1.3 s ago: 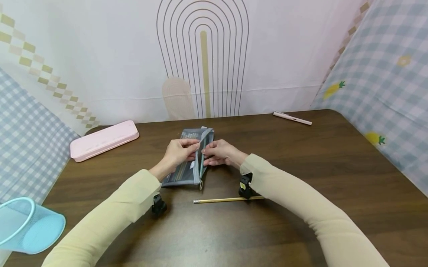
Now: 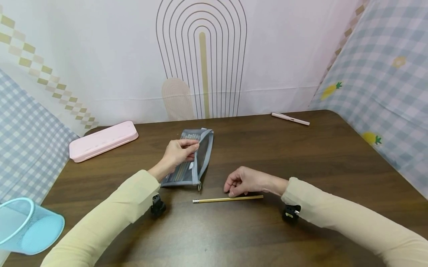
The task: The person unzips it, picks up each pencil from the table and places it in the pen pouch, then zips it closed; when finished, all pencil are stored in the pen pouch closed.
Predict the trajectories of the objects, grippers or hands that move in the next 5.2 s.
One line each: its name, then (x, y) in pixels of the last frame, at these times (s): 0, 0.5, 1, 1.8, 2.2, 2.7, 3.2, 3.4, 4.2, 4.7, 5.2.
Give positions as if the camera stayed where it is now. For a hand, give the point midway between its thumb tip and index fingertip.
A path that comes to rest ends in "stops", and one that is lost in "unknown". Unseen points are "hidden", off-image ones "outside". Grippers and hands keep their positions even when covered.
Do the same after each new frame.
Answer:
gray mesh zipper pouch: (190, 158) (190, 159) (190, 159) (190, 158) (190, 159) (191, 159) (192, 158) (195, 157) (201, 156) (214, 148) (218, 146)
yellow pencil: (228, 199) (228, 199) (226, 201) (217, 165) (205, 157) hidden hidden hidden hidden hidden hidden
left hand: (200, 144) (200, 145) (200, 145) (201, 144) (201, 144) (201, 144) (201, 145) (202, 145) (208, 153) (188, 152) (190, 153)
right hand: (229, 194) (231, 199) (231, 199) (216, 161) (206, 153) (206, 154) (229, 143) (233, 141) (232, 143) (246, 141) (252, 142)

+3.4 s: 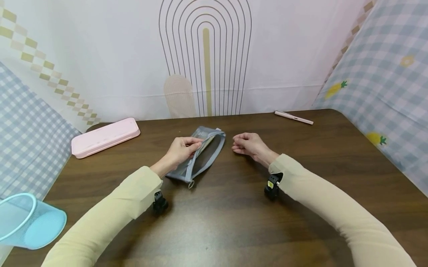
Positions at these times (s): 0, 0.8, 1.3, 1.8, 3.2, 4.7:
gray mesh zipper pouch: (197, 155) (203, 155) (216, 146) (221, 144) (230, 143) (226, 142)
left hand: (204, 143) (210, 152) (190, 150) (192, 151) (200, 146) (194, 145)
right hand: (235, 139) (235, 142) (248, 139) (254, 141) (203, 164) (268, 151)

